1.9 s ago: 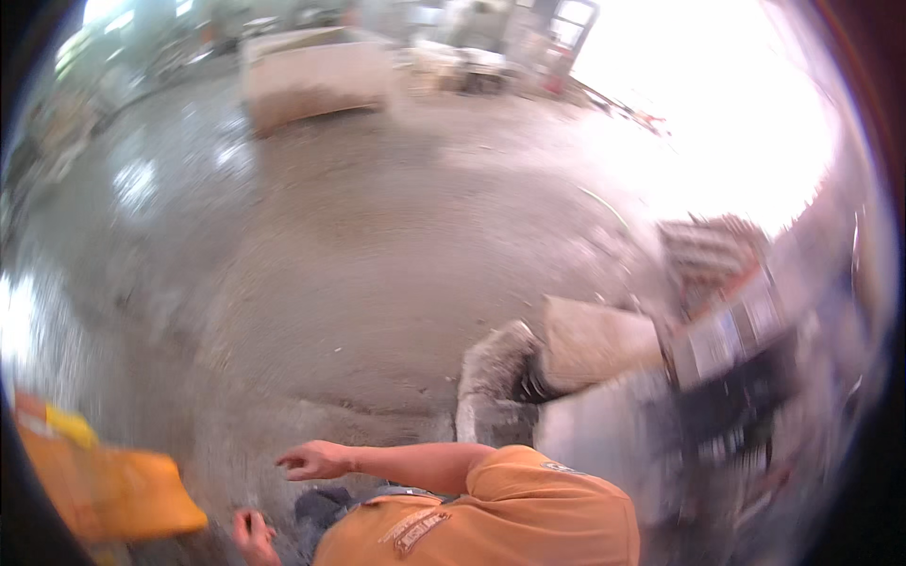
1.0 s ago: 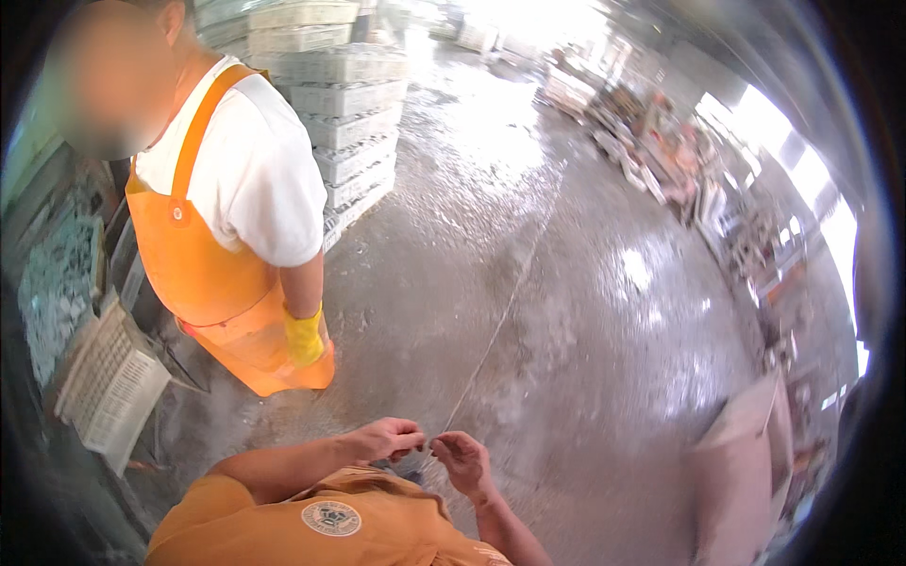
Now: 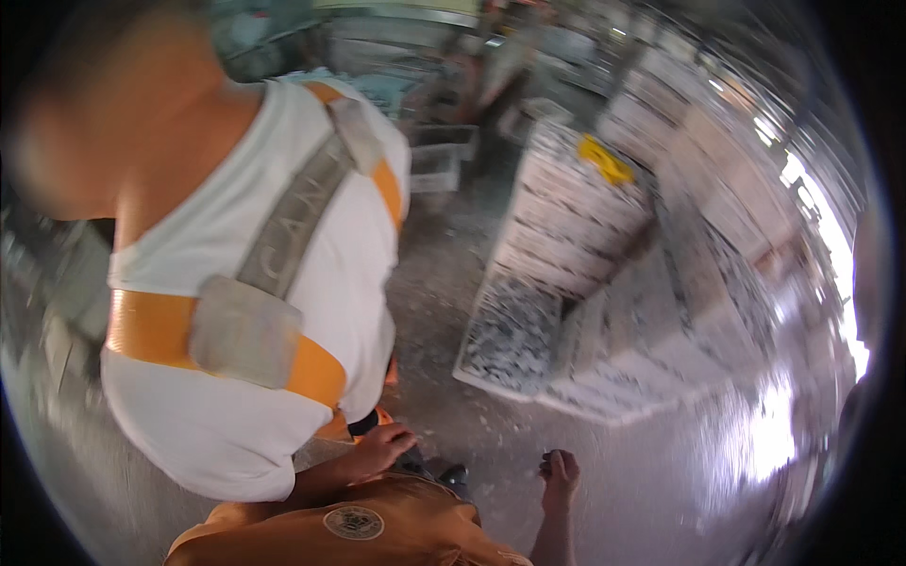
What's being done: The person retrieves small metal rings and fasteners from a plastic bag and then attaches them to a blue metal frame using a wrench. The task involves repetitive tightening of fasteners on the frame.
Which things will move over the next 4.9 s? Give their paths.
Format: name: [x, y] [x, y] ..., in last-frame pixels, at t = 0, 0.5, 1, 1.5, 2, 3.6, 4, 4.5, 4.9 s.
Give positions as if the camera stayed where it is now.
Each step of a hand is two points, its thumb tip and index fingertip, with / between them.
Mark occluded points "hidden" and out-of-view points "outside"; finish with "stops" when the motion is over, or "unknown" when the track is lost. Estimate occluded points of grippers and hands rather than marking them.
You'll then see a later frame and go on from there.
left hand: [413, 439]/[415, 441] [454, 370]/[454, 375] [421, 290]/[426, 296] [433, 153]/[438, 157] [458, 97]/[458, 99] [539, 68]/[540, 70] [545, 62]/[546, 64] [545, 56]/[545, 57] [540, 53]/[541, 54]
right hand: [556, 454]/[551, 453] [501, 322]/[497, 322] [425, 237]/[420, 243] [460, 161]/[454, 164] [493, 113]/[490, 114] [551, 72]/[548, 73] [555, 64]/[554, 64] [553, 57]/[550, 58] [546, 55]/[544, 55]

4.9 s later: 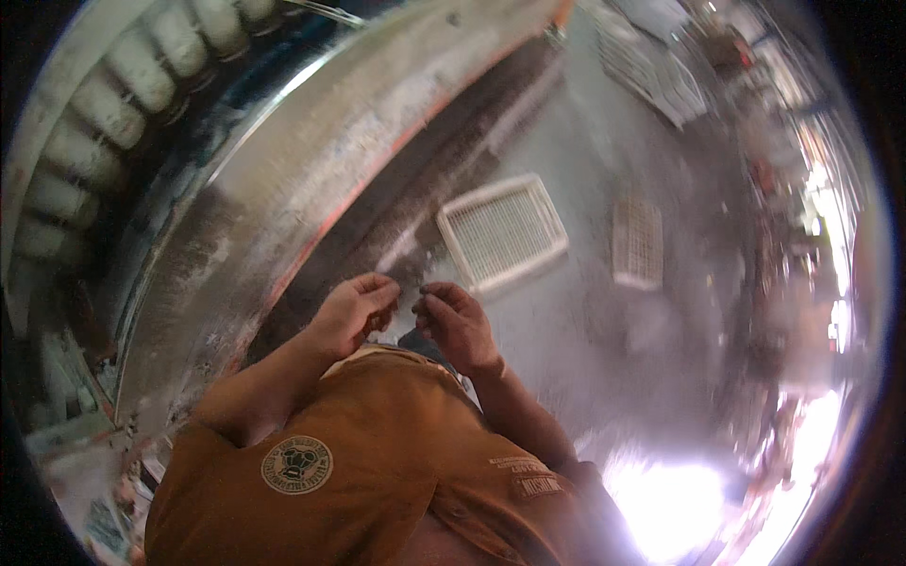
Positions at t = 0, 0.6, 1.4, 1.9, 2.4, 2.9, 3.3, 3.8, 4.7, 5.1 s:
small metal bolt: [388, 302] [420, 164] [402, 46] [396, 2] outside outside [347, 7] [352, 7] outside outside
small metal nut: [422, 290] [426, 167] [419, 15] outside outside outside hidden hidden [376, 2] outside
left hand: [393, 285]/[395, 290] [417, 167]/[417, 170] [374, 32]/[379, 30] outside/[402, 4] outside outside [348, 5]/[353, 7] [353, 5]/[357, 9] [362, 3]/[364, 6] outside
right hand: [432, 297]/[423, 290] [429, 168]/[422, 180] [422, 12]/[420, 17] outside outside outside [375, 23]/[380, 30] [372, 41]/[376, 45] outside/[376, 3] outside

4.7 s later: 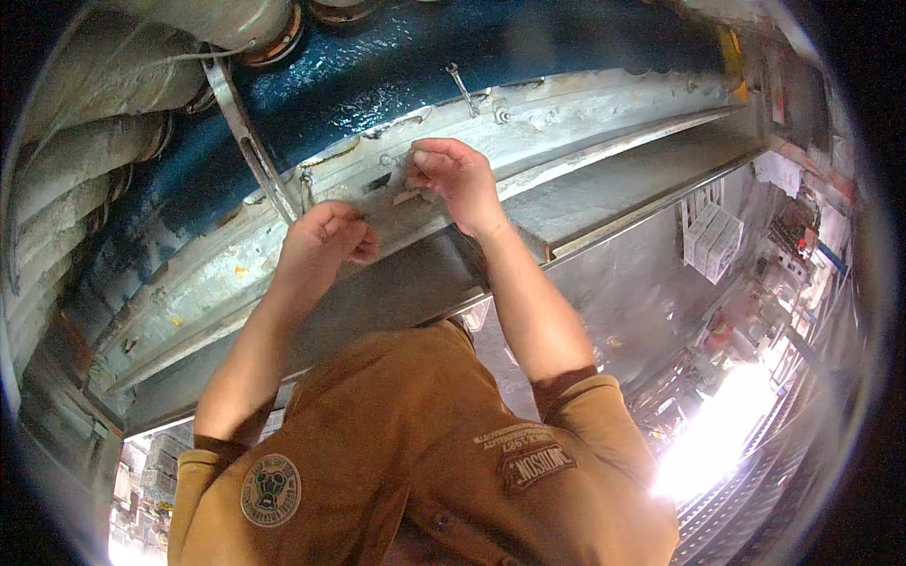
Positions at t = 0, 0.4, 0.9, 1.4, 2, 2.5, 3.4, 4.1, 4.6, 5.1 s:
small metal bolt: [375, 217] [395, 206] [405, 217] [411, 219] [419, 224] [410, 222] [409, 216] [409, 218] [406, 217] [395, 211]
small metal nut: [413, 153] [402, 204] [413, 212] [424, 216] [430, 222] [424, 218] [430, 213] [424, 215] [420, 214] [423, 202]
left hand: [359, 224]/[364, 217] [385, 217]/[392, 206] [396, 223]/[401, 217] [408, 232]/[407, 210] [411, 235]/[417, 214] [405, 233]/[403, 219] [403, 228]/[399, 219] [402, 229]/[400, 219] [399, 228]/[396, 216] [390, 225]/[384, 213]
right hand: [422, 155]/[414, 147] [413, 210]/[403, 198] [419, 217]/[411, 199] [426, 227]/[427, 215] [427, 232]/[430, 222] [456, 216]/[441, 195] [441, 219]/[431, 202] [429, 223]/[421, 209] [426, 219]/[418, 205] [428, 202]/[422, 190]

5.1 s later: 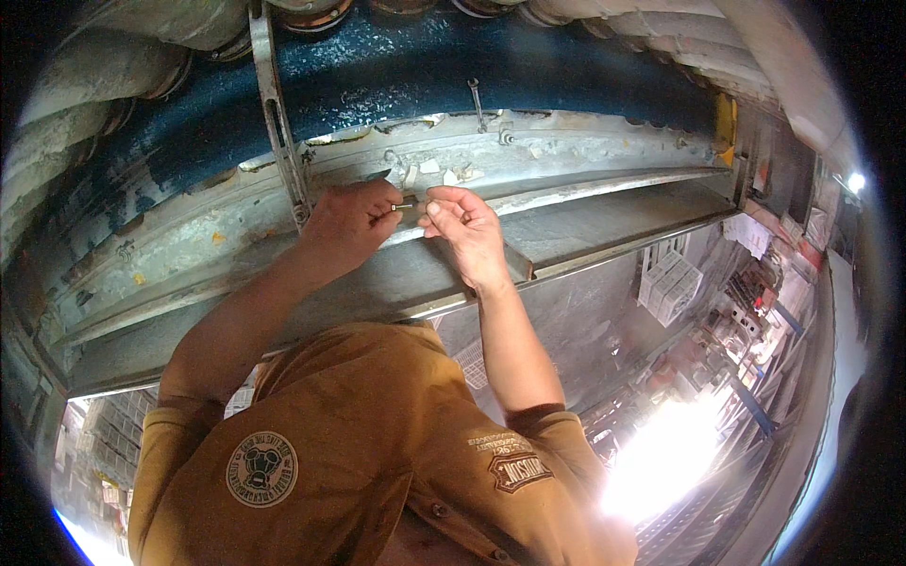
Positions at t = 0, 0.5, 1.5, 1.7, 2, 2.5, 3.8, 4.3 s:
small metal bolt: [402, 207] [404, 183] [407, 140] [406, 104] [410, 32] [404, 10] stops
left hand: [395, 220]/[391, 207] [377, 200]/[378, 191] [401, 126]/[417, 134] [393, 100]/[398, 107] [330, 87]/[320, 71] [324, 92]/[309, 90] stops
right hand: [435, 205]/[430, 193] [440, 136]/[437, 135] [417, 144]/[421, 129] [415, 111]/[421, 102] [412, 40]/[415, 35] [408, 12]/[408, 12] [394, 22]/[409, 14] [396, 16]/[406, 15]

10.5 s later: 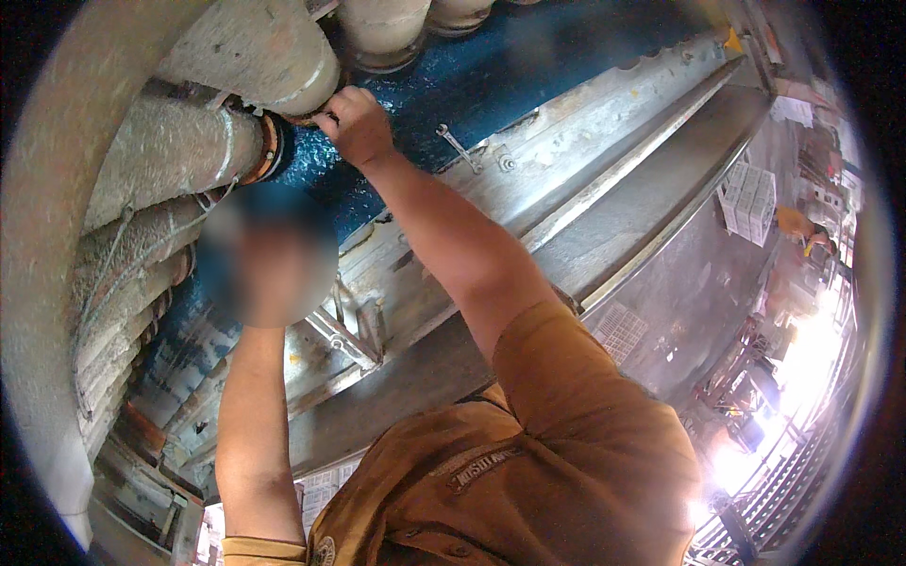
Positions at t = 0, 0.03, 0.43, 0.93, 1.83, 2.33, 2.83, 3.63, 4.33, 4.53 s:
small silver wrench: [456, 146] [456, 146] [456, 146] [423, 137] [355, 121] [326, 116] [337, 109] hidden hidden hidden
left hand: [302, 237]/[287, 226] [303, 236]/[289, 226] [299, 235]/[289, 232] [300, 237]/[290, 233] [283, 113]/[309, 116] [298, 113]/[317, 108] [305, 113]/[322, 112] [289, 124]/[301, 119] [304, 123]/[309, 121] [299, 123]/[304, 117]
right hand: [319, 119]/[326, 109] [320, 119]/[328, 110] [321, 119]/[329, 112] [429, 127]/[440, 109] [367, 133]/[360, 125] [332, 113]/[347, 114] [319, 124]/[324, 131] [303, 125]/[321, 123] [299, 130]/[305, 123] [307, 124]/[305, 123]

